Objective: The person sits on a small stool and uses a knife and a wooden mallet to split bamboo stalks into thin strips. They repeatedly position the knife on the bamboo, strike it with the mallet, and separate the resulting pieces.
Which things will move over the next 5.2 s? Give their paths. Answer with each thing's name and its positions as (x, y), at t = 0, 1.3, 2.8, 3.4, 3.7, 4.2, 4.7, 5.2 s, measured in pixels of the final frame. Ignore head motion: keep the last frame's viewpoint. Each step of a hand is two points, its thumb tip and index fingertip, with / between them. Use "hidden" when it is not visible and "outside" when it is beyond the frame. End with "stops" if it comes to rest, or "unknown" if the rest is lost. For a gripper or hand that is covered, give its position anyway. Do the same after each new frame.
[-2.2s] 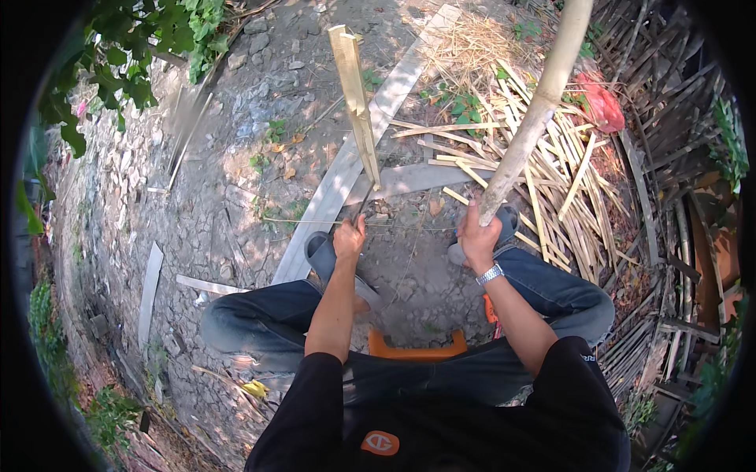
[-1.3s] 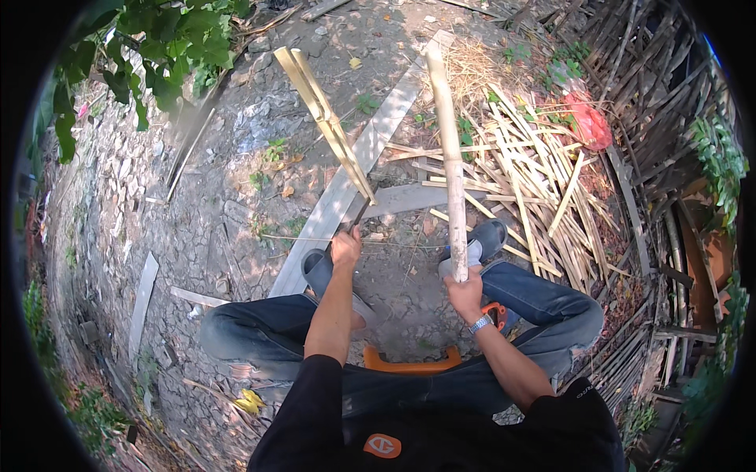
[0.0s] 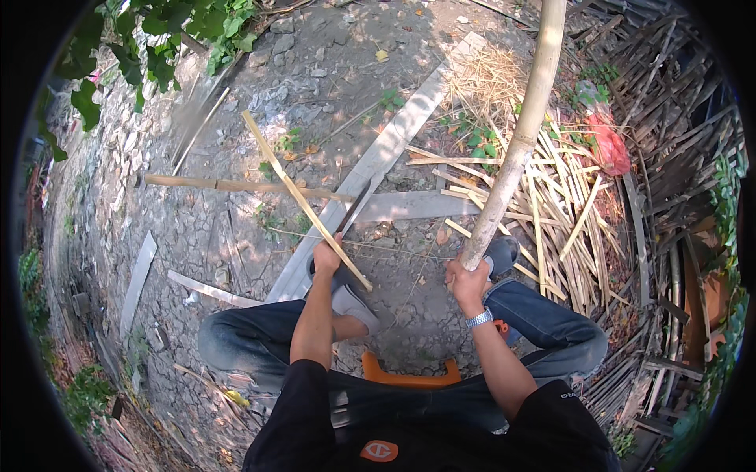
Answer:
wooden mallet stick: (523, 136) (428, 239) stops
long knife with wooden handle: (351, 216) (326, 232) (326, 232) (326, 232) (326, 232) (326, 232) (326, 232) hidden
split bamboo strip: (305, 205) (277, 236) (549, 111) (534, 209) (534, 209) (534, 209) hidden hidden
split bamboo strip: (246, 186) (342, 182) (540, 117) (561, 201) (561, 201) (561, 201) hidden hidden
wide bamboo slat: (581, 218) (581, 218) (581, 218) (580, 218) (578, 217) (647, 237) (528, 277) (355, 152)
left hand: (341, 234)/(334, 245) (297, 235)/(289, 221) (393, 163)/(394, 157) (345, 245)/(344, 244) (354, 248)/(350, 245) (391, 268)/(387, 258) (465, 283)/(473, 254) (361, 181)/(351, 178)
right hand: (450, 263)/(453, 264) (402, 208)/(406, 193) (544, 206)/(557, 197) (558, 245)/(556, 256) (563, 242)/(557, 245) (670, 247)/(672, 261) (626, 304)/(622, 290) (474, 234)/(488, 217)

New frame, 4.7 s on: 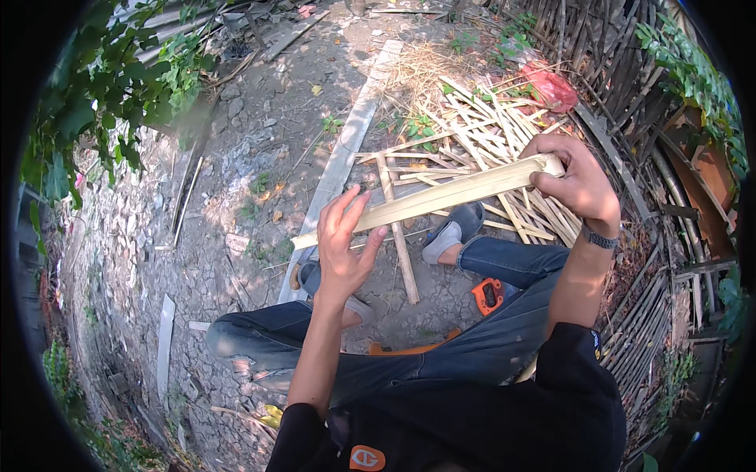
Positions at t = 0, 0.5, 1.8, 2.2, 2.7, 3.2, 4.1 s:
long knife with wooden handle: (301, 262) hidden (314, 256) (331, 239) (394, 209) (360, 176) (304, 165)
wide bamboo slat: (431, 199) (287, 165) (202, 218) (197, 220) (236, 193) (272, 171) (285, 163)
left hand: (379, 223)/(369, 195) (295, 183)/(290, 184) (222, 214)/(218, 214) (213, 216)/(210, 217) (256, 198)/(252, 196) (258, 140)/(252, 140) (272, 133)/(266, 130)
right hand: (537, 180)/(526, 169) (414, 199)/(424, 182) (304, 271)/(305, 264) (318, 240)/(329, 245) (394, 216)/(396, 212) (376, 223)/(376, 193) (334, 211)/(324, 177)

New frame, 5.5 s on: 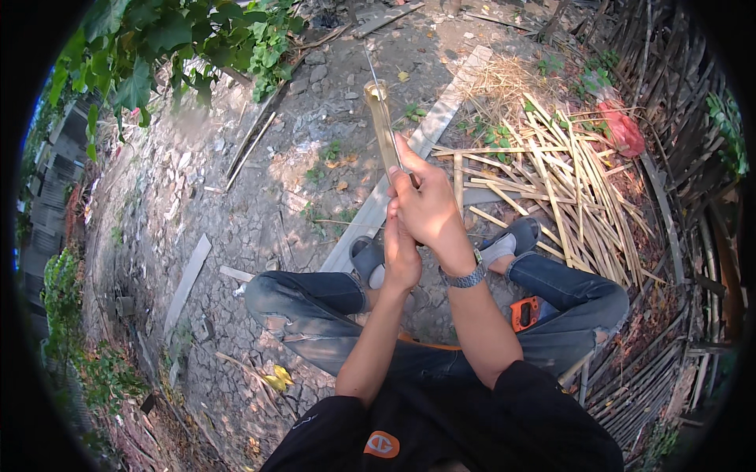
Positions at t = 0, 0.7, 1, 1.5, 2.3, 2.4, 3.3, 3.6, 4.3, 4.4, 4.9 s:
wooden mallet stick: (458, 206) (458, 206) (456, 214) (482, 173) (623, 62) (586, 59) (529, 66) (584, 77) (519, 105) (448, 190) (626, 111)
long knife with wooden handle: (390, 136) (384, 151) (371, 153) (377, 150) (386, 155) (384, 158) (370, 164) (364, 161) (365, 144) (369, 168) (377, 158)
wide bamboo slat: (384, 136) (380, 140) (372, 139) (376, 141) (380, 140) (378, 141) (389, 134) (387, 135) (394, 125) (393, 134) (397, 115)
left hand: (402, 214)/(402, 189) (401, 203)/(421, 220) (395, 212)/(413, 228) (396, 210)/(412, 228) (392, 207)/(409, 238) (389, 207)/(404, 239) (353, 192)/(363, 222) (342, 181)/(353, 211) (356, 166)/(350, 186) (362, 174)/(353, 193) (368, 172)/(365, 189)
right hand: (395, 174)/(398, 142) (446, 249)/(468, 238) (443, 276)/(456, 270) (463, 225)/(465, 229) (574, 60)/(570, 86) (540, 81)/(547, 103) (555, 163)/(562, 169) (584, 148)/(591, 163) (523, 180)/(528, 188) (507, 227)/(518, 233) (602, 103)/(585, 119)

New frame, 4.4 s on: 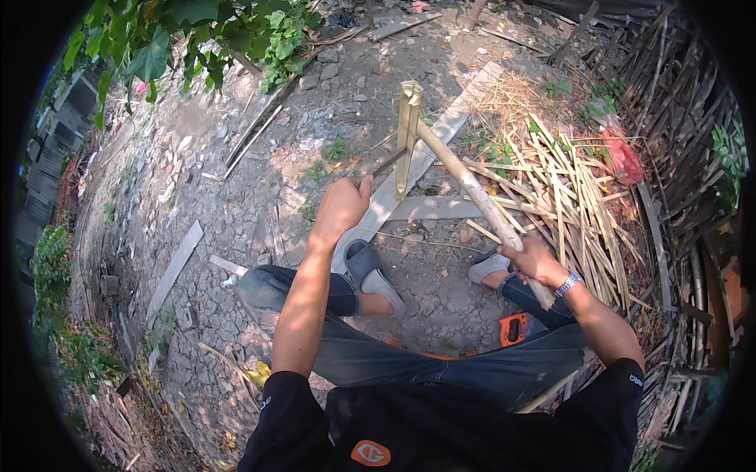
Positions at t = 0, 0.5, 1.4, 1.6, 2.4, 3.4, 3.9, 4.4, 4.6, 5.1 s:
wooden mallet stick: (482, 203) (637, 144) (461, 211) (467, 189) (596, 122) (469, 195) (478, 160) (598, 172) (446, 233) (604, 153)
long knife with wooden handle: (378, 171) (386, 161) (391, 180) (372, 190) (373, 186) (387, 188) (386, 187) (378, 191) (392, 220) (386, 209)
wide bamboo slat: (406, 139) (410, 121) (416, 118) (386, 132) (387, 125) (396, 124) (402, 122) (378, 124) (317, 177) (289, 237)
thin bamboo strip: hidden hidden hidden hidden hidden hidden hidden hidden (337, 140) (288, 232)
left hand: (370, 176)/(358, 194) (376, 175)/(369, 191) (384, 189)/(378, 202) (366, 198)/(360, 213) (367, 194)/(362, 213) (376, 195)/(368, 212) (381, 194)/(371, 212) (369, 197)/(362, 221) (383, 216)/(371, 225) (378, 220)/(373, 239)
right hand: (509, 244)/(518, 250) (616, 134)/(597, 147) (481, 239)/(486, 242) (468, 234)/(472, 242) (557, 125)/(545, 143) (468, 243)/(470, 250) (474, 244)/(476, 246) (512, 174)/(504, 181) (458, 266)/(463, 265) (553, 172)/(549, 181)

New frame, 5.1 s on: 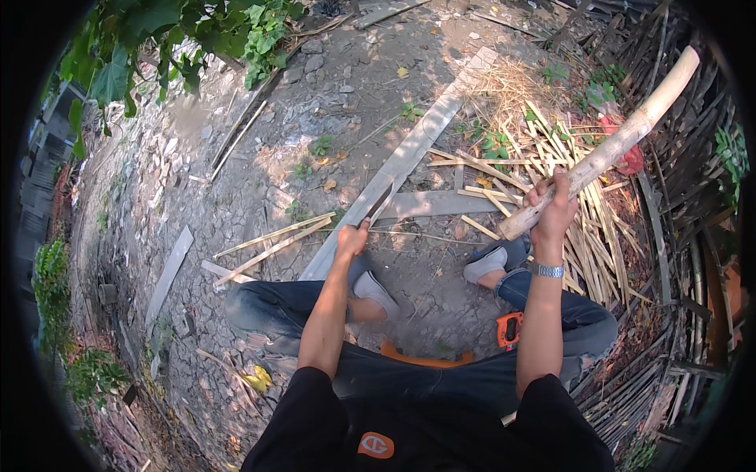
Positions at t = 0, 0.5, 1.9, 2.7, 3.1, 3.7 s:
wooden mallet stick: (608, 151) (454, 252) (441, 257) stops
long knife with wooden handle: (374, 210) (406, 249) (420, 256) stops
wide bamboo slat: (274, 249) (274, 249) (446, 119) (584, 222) hidden hidden
thin bamboo strip: (274, 235) (274, 235) (274, 235) (271, 243) (283, 237) (301, 236)
left hand: (367, 220)/(363, 240) (409, 276)/(401, 270) (430, 152)/(416, 144) (325, 229)/(312, 216) (319, 240)/(314, 223) (344, 212)/(350, 183)
right hand: (553, 173)/(548, 182) (430, 289)/(435, 291) (405, 250)/(424, 223) (597, 261)/(614, 249) (519, 289)/(522, 275) (430, 247)/(432, 227)

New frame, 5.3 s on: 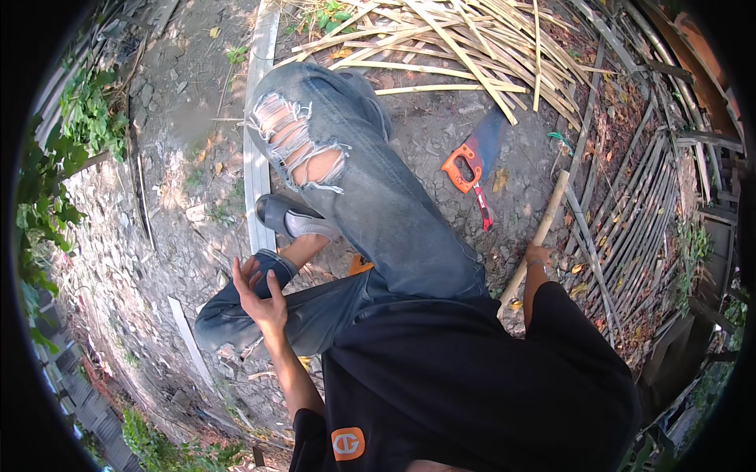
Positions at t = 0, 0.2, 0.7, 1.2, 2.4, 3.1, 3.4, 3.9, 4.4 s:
long knife with wooden handle: (321, 163) (321, 163) (321, 163) (321, 163) (340, 160) (327, 157) (272, 111) (121, 181) (108, 253)
hollow bamboo stalk: (535, 242) (533, 251) (601, 136) outside (158, 192) (172, 176) (193, 205) (195, 193) (190, 177)
left hand: (268, 272)/(234, 256) (257, 254)/(225, 236) (198, 282)/(167, 275) (206, 402)/(192, 407) (176, 174)/(166, 171) (191, 168)/(181, 161) (212, 189)/(203, 182) (207, 184)/(200, 180) (201, 170)/(194, 166)
right hand: (531, 240)/(548, 249) (521, 254)/(532, 258) (607, 120)/(606, 117) outside (351, 193)/(346, 169) (336, 173)/(341, 175) (288, 131)/(290, 133) (207, 199)/(162, 144) (175, 265)/(122, 230)

